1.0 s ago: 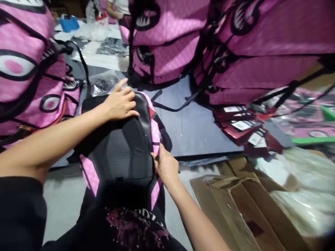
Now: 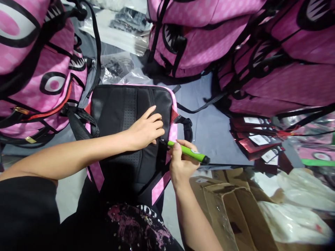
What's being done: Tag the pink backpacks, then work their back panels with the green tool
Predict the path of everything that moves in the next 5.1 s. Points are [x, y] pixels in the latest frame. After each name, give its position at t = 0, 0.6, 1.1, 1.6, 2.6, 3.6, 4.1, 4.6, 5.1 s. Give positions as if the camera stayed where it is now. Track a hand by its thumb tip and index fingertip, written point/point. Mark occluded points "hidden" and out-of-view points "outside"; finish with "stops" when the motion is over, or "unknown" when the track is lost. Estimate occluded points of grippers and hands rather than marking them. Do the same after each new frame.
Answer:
pink backpack with black back panel: [132, 139] [133, 137] [133, 136] [131, 131] [134, 133] [135, 136] [136, 133] [127, 189] [148, 184]
green pen-shaped tool: [187, 151] [183, 148] [186, 147] [184, 138] [185, 147] [186, 147] [180, 160] [172, 175] [163, 193]
left hand: [158, 140]/[158, 134] [160, 140]/[157, 137] [159, 139]/[157, 136] [159, 137]/[156, 136] [159, 137]/[155, 138] [159, 134]/[157, 138] [152, 129]/[160, 122] [153, 184]/[143, 165] [147, 143]/[160, 118]
right hand: [178, 144]/[179, 143] [171, 141]/[172, 143] [170, 139]/[171, 142] [170, 134]/[169, 141] [169, 142]/[170, 141] [171, 143]/[174, 141] unknown

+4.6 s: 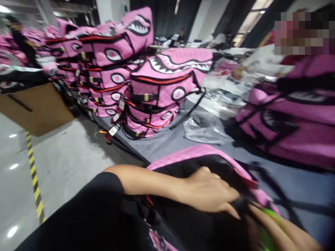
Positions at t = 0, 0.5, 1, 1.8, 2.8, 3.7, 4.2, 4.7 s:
pink backpack with black back panel: [204, 206] [218, 226] [227, 226] [217, 209] [212, 204] [213, 203] [213, 205] [217, 211]
green pen-shaped tool: [263, 239] [248, 244] [273, 246] [262, 217] [257, 213] stops
left hand: [249, 215]/[231, 198] [230, 187]/[256, 174] [232, 191]/[271, 179] [235, 185]/[258, 177] [236, 184]/[255, 177] [236, 181]/[252, 177] [236, 183]/[253, 177] [231, 184]/[254, 176]

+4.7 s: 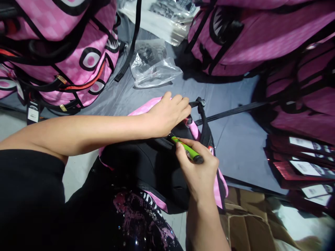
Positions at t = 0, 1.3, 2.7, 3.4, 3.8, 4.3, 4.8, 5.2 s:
pink backpack with black back panel: [161, 157] [170, 171] [161, 157] [163, 157] [163, 155] [161, 162] [147, 158] [143, 132]
green pen-shaped tool: [187, 149] [175, 144] [170, 137] [170, 136] [171, 135] [165, 137] hidden hidden
left hand: [172, 126]/[190, 109] [151, 120]/[178, 91] [151, 118]/[174, 92] [152, 118]/[174, 92] [154, 117]/[174, 92] [151, 119]/[171, 93] [125, 128]/[146, 100] [132, 120]/[148, 95]
right hand: [180, 144]/[179, 142] [167, 140]/[167, 133] [162, 134]/[162, 127] [163, 134]/[162, 126] [163, 133]/[161, 126] [158, 135]/[157, 128] unknown

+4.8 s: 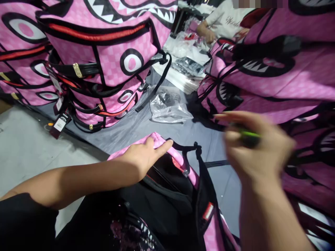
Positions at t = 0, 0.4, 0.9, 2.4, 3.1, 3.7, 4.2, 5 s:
pink backpack with black back panel: [165, 199] [161, 169] [158, 159] [164, 187] [159, 202] [161, 199] [160, 198] [162, 196]
green pen-shaped tool: hidden hidden hidden [225, 148] [188, 172] [178, 175] [158, 170] hidden
small black and pink tag: hidden hidden hidden [193, 141] [174, 160] [163, 164] hidden hidden
left hand: [146, 161]/[169, 141] [151, 153]/[169, 135] [151, 150]/[170, 133] [151, 148]/[169, 132] [171, 164]/[175, 160] [147, 167]/[146, 136] [145, 168]/[148, 141] [143, 164]/[146, 141]

